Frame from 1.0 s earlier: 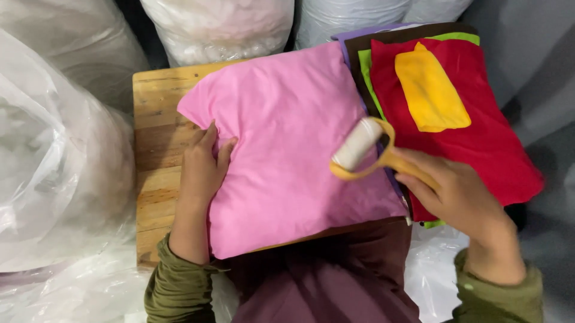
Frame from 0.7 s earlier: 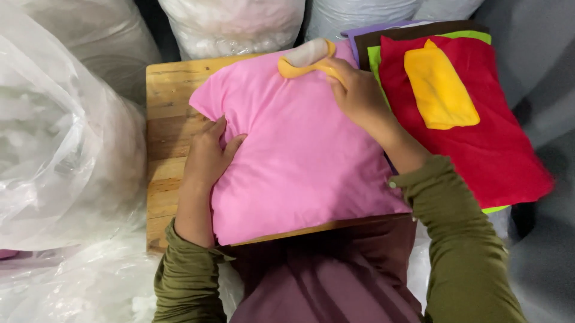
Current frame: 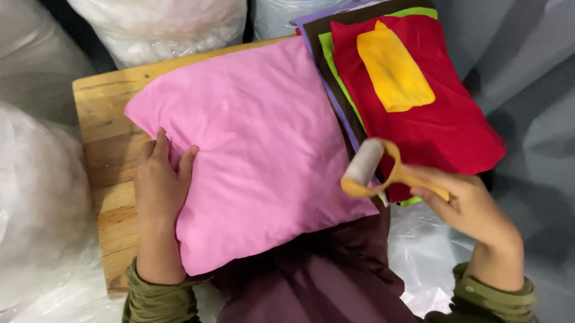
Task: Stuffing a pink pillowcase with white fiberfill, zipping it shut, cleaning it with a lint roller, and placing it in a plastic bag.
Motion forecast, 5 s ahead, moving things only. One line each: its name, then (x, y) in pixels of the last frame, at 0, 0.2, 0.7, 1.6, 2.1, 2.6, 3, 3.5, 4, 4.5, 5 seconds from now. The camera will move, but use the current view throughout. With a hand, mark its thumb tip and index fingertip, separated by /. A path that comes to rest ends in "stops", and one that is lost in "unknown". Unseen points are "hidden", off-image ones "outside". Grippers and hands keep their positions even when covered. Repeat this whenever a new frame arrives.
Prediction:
pink pillow: (252, 153) (252, 153) (252, 153) (252, 153) (252, 153) (252, 153) (252, 153) (252, 153) (252, 153) (260, 152) (317, 107)
yellow lint roller: (382, 173) (431, 91) (427, 95) stops
clear plastic zip bag: hidden hidden hidden hidden hidden (307, 89) (246, 137) (194, 149) (190, 140) (172, 126) (184, 119)
left hand: (194, 148)/(160, 129) (194, 143)/(166, 121) (215, 145)/(194, 117) (217, 147)/(205, 122) (213, 151)/(204, 126) (112, 186)/(175, 109) (169, 137)/(135, 105) (66, 144)/(12, 142) (308, 199)/(300, 159) (218, 170)/(216, 145) (264, 128)/(268, 117)
right hand: (417, 190)/(406, 164) (438, 118)/(442, 98) (501, 154)/(496, 150) (442, 213)/(443, 213) unknown

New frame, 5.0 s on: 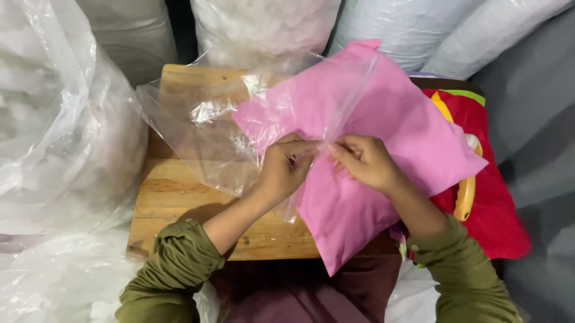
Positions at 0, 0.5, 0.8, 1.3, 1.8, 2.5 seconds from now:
pink pillow: (364, 148) (364, 148) (361, 148) (359, 146) (444, 115) (356, 172)
clear plastic zip bag: (252, 121) (249, 119) (246, 113) (247, 101) (241, 109) (221, 115)
left hand: (317, 150)/(324, 141) (255, 109)/(259, 117) (272, 129)/(285, 114) (296, 118)/(286, 88) (281, 135)/(290, 97) (288, 138)/(298, 103)
right hand: (335, 145)/(331, 147) (328, 154)/(329, 154) (353, 114)/(371, 93) (317, 146)/(347, 93) (453, 120)/(444, 90) (353, 107)/(356, 85)

